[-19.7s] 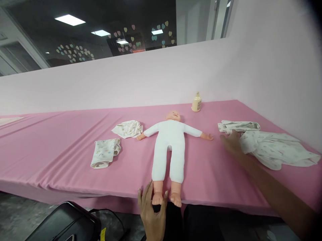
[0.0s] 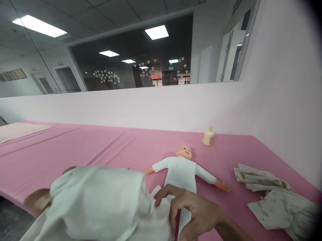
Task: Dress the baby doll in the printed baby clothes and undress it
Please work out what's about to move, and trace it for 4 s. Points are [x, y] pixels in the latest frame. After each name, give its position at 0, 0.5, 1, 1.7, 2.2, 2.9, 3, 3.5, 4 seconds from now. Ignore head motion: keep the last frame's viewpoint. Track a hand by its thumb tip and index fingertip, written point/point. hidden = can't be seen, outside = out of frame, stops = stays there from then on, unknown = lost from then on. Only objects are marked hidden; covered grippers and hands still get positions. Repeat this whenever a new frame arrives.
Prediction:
white baby shirt: [101, 204] [98, 234] [158, 206] [180, 200] [174, 231] [192, 176] [195, 174] [215, 192] [210, 194]
right hand: [172, 238]/[174, 233] [158, 240]/[157, 237] [191, 179]/[194, 181] [193, 177]/[196, 179] outside/[175, 223] [210, 154]/[198, 145] [218, 154]/[203, 145] [237, 168]/[223, 164] [228, 166]/[221, 158]

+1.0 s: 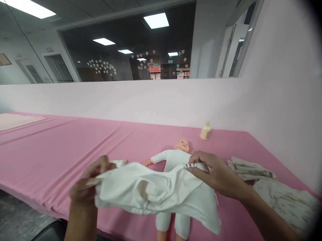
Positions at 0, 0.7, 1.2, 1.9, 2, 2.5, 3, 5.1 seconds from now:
white baby shirt: [158, 191] [178, 187] [173, 212] [190, 165] [193, 164] [210, 179] [205, 181] [187, 225]
left hand: [93, 178]/[104, 175] [164, 167]/[162, 173] [176, 200]/[175, 203] [173, 171]/[173, 160] [175, 168]/[180, 161] [198, 183]/[207, 181] [184, 160]/[196, 170] [100, 184]/[94, 192]
right hand: [189, 168]/[192, 170] [191, 167]/[194, 168] outside/[174, 206] [208, 144]/[197, 136] [216, 144]/[202, 137] [232, 158]/[219, 155] [224, 156]/[217, 150] [210, 194]/[229, 200]

